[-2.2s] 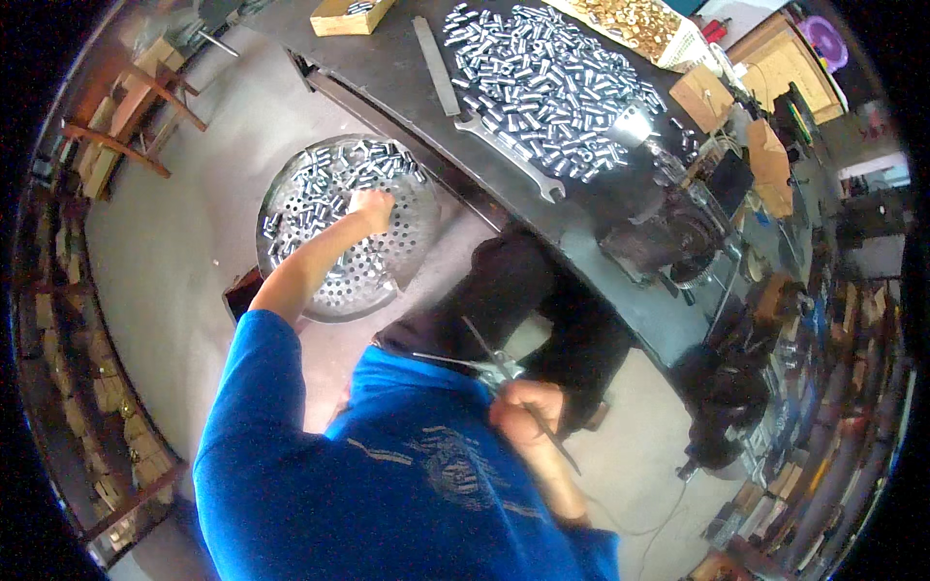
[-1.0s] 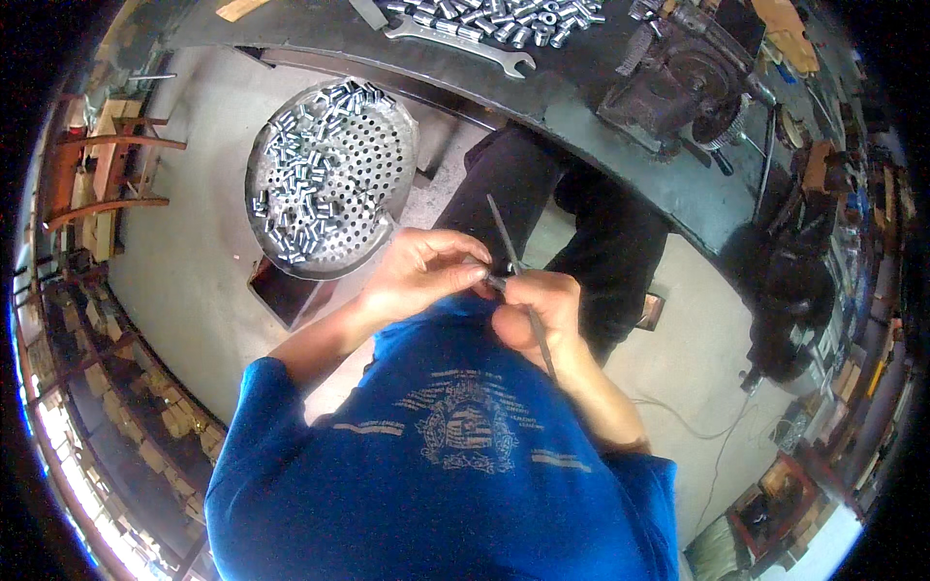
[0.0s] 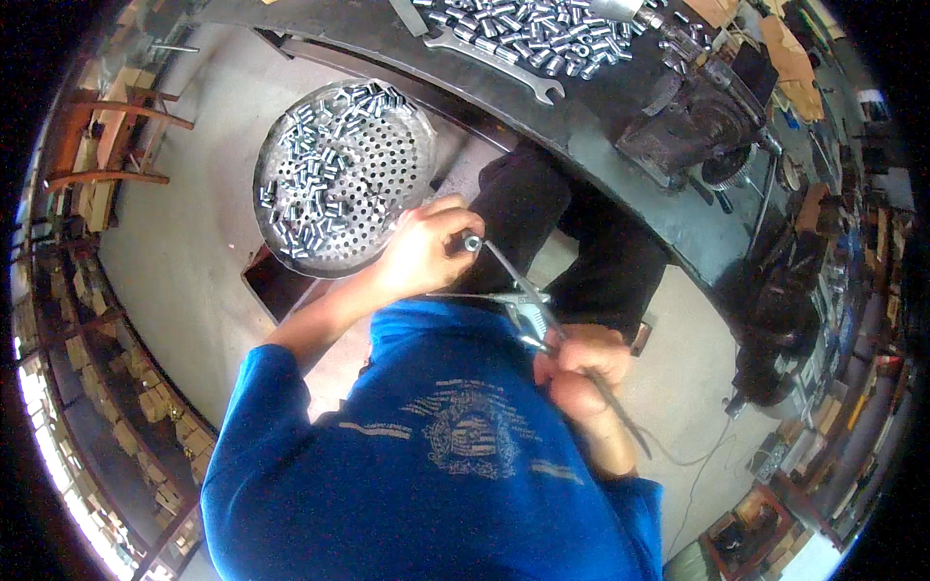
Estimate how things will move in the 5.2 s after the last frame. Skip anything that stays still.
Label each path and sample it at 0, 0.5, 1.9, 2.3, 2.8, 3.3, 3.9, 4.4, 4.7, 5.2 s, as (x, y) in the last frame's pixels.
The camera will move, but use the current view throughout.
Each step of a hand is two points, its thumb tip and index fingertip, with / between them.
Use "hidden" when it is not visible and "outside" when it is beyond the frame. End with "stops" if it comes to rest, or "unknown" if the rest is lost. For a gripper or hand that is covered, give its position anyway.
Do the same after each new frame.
thin metal file: (570, 346) (540, 324) (561, 317) (560, 321) (558, 326) (549, 316) (546, 304) (549, 308) (559, 307) (566, 339)
metal air blow gun: (526, 311) (499, 301) (520, 303) (521, 305) (521, 305) (524, 304) (520, 302) (520, 307) (526, 300) (523, 308)
small steel sleeve: (472, 243) (498, 266) hidden hidden hidden hidden hidden hidden hidden hidden
small steel sleeve: hidden hidden hidden hidden (487, 274) (504, 288) (516, 283) (502, 274) (510, 276) (471, 232)
left hand: (470, 248)/(475, 233) (485, 275)/(497, 258) (355, 141)/(356, 131) (359, 144)/(358, 140) (475, 247)/(486, 271) (502, 276)/(504, 279) (513, 279)/(519, 275) (528, 296)/(527, 289) (521, 300)/(530, 287) (467, 240)/(474, 229)
right hand: (545, 354)/(568, 378) (504, 328)/(534, 329) (539, 324)/(561, 338) (537, 327)/(555, 342) (531, 332)/(551, 348) (512, 336)/(551, 338) (506, 321)/(535, 328) (515, 307)/(533, 329) (527, 313)/(541, 332) (537, 355)/(570, 365)

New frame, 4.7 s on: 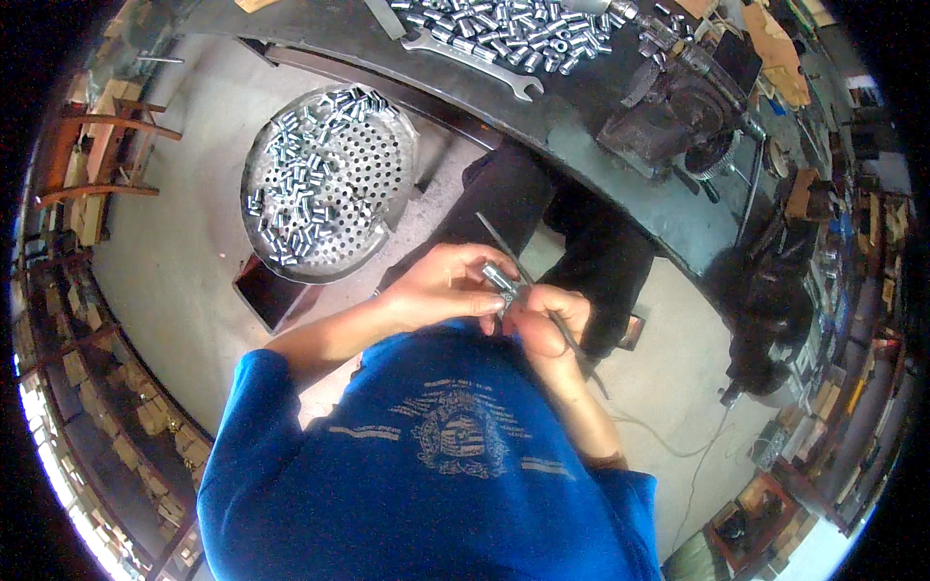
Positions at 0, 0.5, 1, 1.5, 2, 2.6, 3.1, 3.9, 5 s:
thin metal file: (545, 304) (553, 335) (530, 317) (570, 312) (553, 297) (555, 291) (561, 292) (562, 299) (550, 307)
metal air blow gun: (511, 298) (509, 306) (481, 291) (518, 308) (512, 303) (515, 324) (514, 306) stops
small steel sleeve: (494, 275) (455, 232) (483, 264) (499, 73) hidden hidden hidden hidden hidden
left hand: (506, 298)/(515, 285) (451, 240)/(459, 229) (473, 276)/(487, 256) (503, 88)/(500, 66) (486, 205)/(493, 211) (511, 271)/(518, 275) (362, 144)/(357, 130) (367, 169)/(370, 155) (400, 202)/(407, 191)
right hand: (513, 310)/(528, 329) (525, 353)/(558, 361) (493, 314)/(517, 319) (541, 318)/(554, 336) (512, 303)/(544, 313) (525, 287)/(542, 311) (545, 300)/(562, 319) (539, 309)/(561, 329) (524, 316)/(553, 334)

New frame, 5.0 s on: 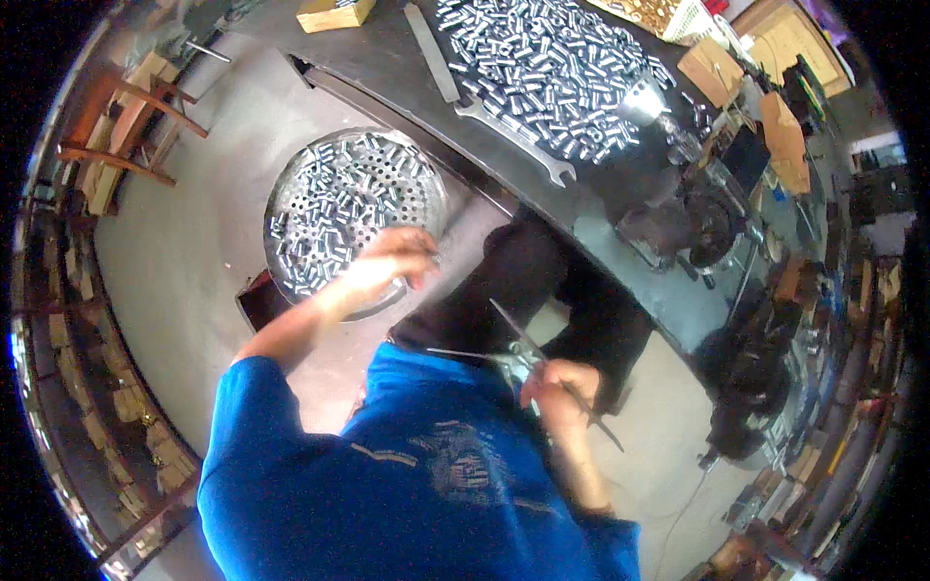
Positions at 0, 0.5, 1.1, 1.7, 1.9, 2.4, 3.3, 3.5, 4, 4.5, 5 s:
thin metal file: (557, 375) (545, 379) (542, 375) (555, 372) (554, 399) (547, 405) (572, 366) (558, 360) (573, 354) (570, 357) (570, 366)
small steel sleeve: (434, 259) (482, 335) (502, 344) (488, 314) (470, 297) (478, 310) hidden hidden hidden hidden hidden
left hand: (429, 259)/(435, 249) (475, 308)/(485, 340) (501, 347)/(507, 341) (499, 332)/(503, 321) (469, 305)/(476, 291) (464, 311)/(478, 300) (546, 145)/(555, 130) (514, 305)/(528, 300) (531, 324)/(543, 336) (407, 204)/(417, 192) (417, 177)/(417, 162)
right hand: (532, 381)/(556, 398) (511, 387)/(545, 392) (513, 388)/(529, 388) (526, 378)/(542, 393) (521, 409)/(546, 422) (515, 404)/(535, 414) (546, 370)/(562, 388) (531, 374)/(554, 377) (561, 351)/(567, 372) (548, 361)/(566, 381) (551, 365)/(560, 388)

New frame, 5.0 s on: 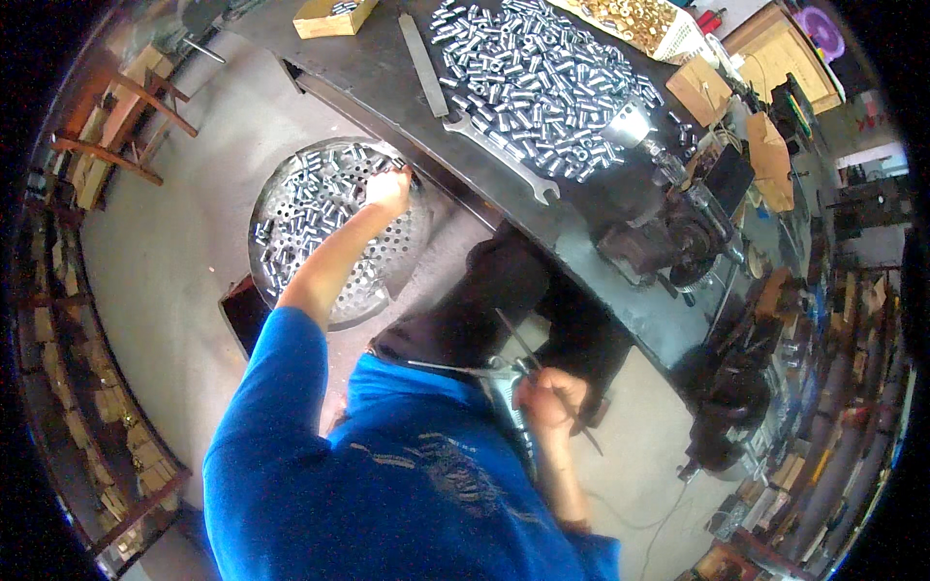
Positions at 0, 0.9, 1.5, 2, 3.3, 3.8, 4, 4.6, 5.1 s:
thin metal file: (549, 381) (533, 390) (532, 382) (531, 417) (540, 375) (534, 359) (546, 378) (556, 386) (534, 386)
small steel sleeve: hidden (472, 345) (490, 347) (460, 309) hidden hidden hidden hidden hidden
left hand: (401, 189)/(402, 174) (469, 321)/(474, 348) (496, 362)/(507, 350) (452, 315)/(465, 302) (515, 335)/(515, 345) (474, 295)/(483, 294) (408, 215)/(410, 202) (417, 191)/(407, 180) (406, 268)/(414, 267)
right hand: (530, 379)/(539, 402) (502, 403)/(529, 401) (506, 387)/(524, 399) (499, 427)/(526, 439) (505, 373)/(528, 386) (523, 370)/(533, 390) (525, 376)/(535, 395) (534, 382)/(549, 405) (513, 385)/(524, 406)

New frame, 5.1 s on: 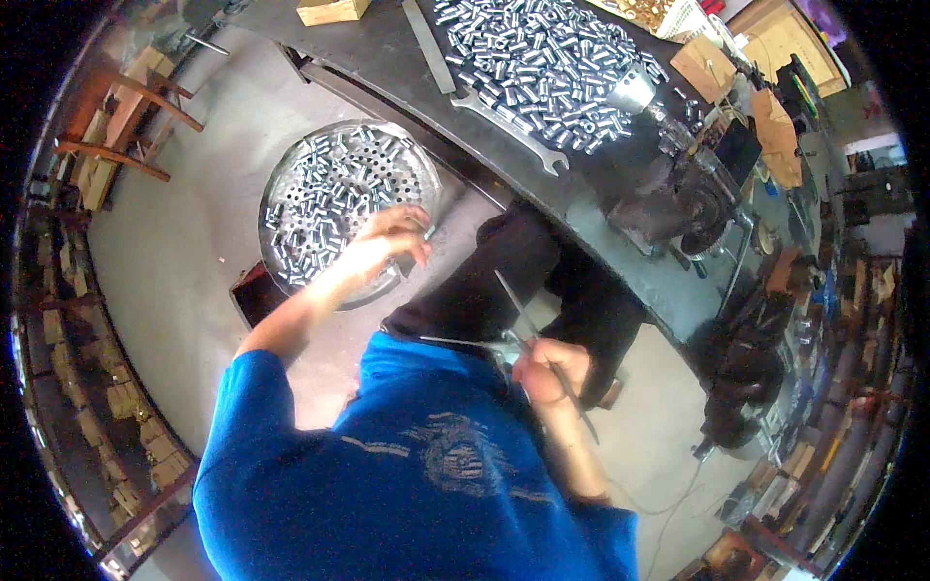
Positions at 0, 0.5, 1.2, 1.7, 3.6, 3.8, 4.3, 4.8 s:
thin metal file: (548, 357) (543, 360) (529, 354) (552, 383) (548, 369) (547, 369) (538, 359) (526, 348)
small steel sleeve: (429, 232) (475, 314) (494, 334) (469, 282) hidden hidden hidden hidden
small steel sleeve: hidden hidden hidden hidden hidden hidden (474, 304) (488, 327)
left hand: (417, 243)/(425, 242) (464, 294)/(482, 316) (494, 327)/(499, 329) (474, 296)/(480, 284) (390, 184)/(387, 182) (394, 195)/(391, 190) (466, 280)/(478, 304) (487, 317)/(486, 323)
right hand: (527, 356)/(538, 378) (514, 376)/(540, 376) (493, 370)/(523, 371) (526, 389)/(551, 409) (523, 378)/(546, 388) (528, 374)/(543, 393) (510, 368)/(540, 374) (488, 373)/(522, 370)

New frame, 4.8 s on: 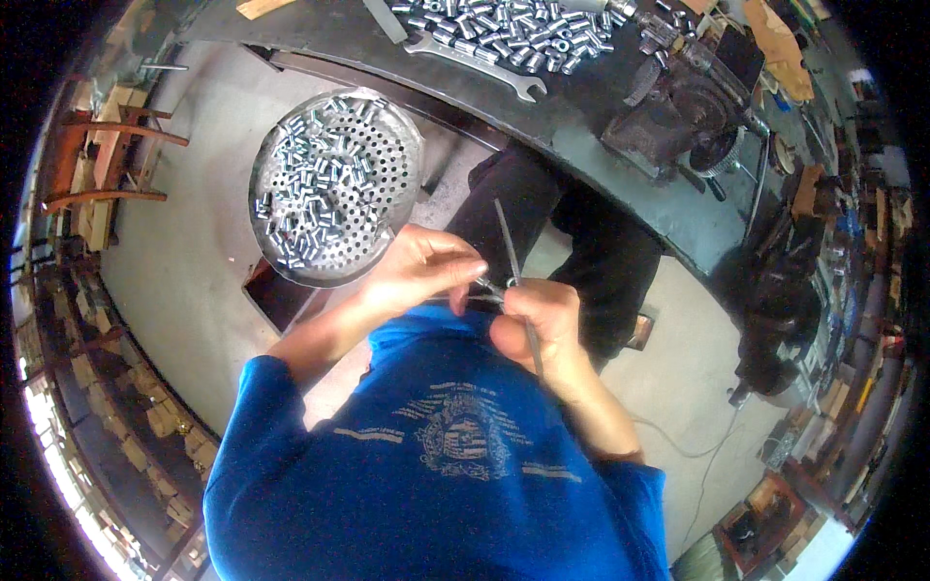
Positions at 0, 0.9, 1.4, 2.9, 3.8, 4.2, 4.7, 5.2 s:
thin metal file: (523, 298) (537, 293) (553, 334) (552, 324) (543, 317) (543, 305) (542, 299) (535, 300)
small steel sleeve: (481, 279) (484, 262) (458, 231) hidden hidden hidden hidden hidden
small steel sleeve: hidden hidden hidden hidden (419, 197) (468, 266) (484, 264) (495, 276)
left hand: (477, 268)/(479, 275) (492, 281)/(505, 260) (453, 239)/(461, 223) (344, 102)/(354, 88) (411, 184)/(424, 186) (464, 245)/(474, 264) (485, 269)/(494, 263) (494, 268)/(500, 272)
right hand: (481, 331)/(524, 323) (504, 303)/(533, 313) (523, 356)/(555, 368) (525, 339)/(553, 347) (517, 328)/(543, 333) (500, 324)/(543, 322) (501, 311)/(542, 316) (500, 303)/(525, 316)

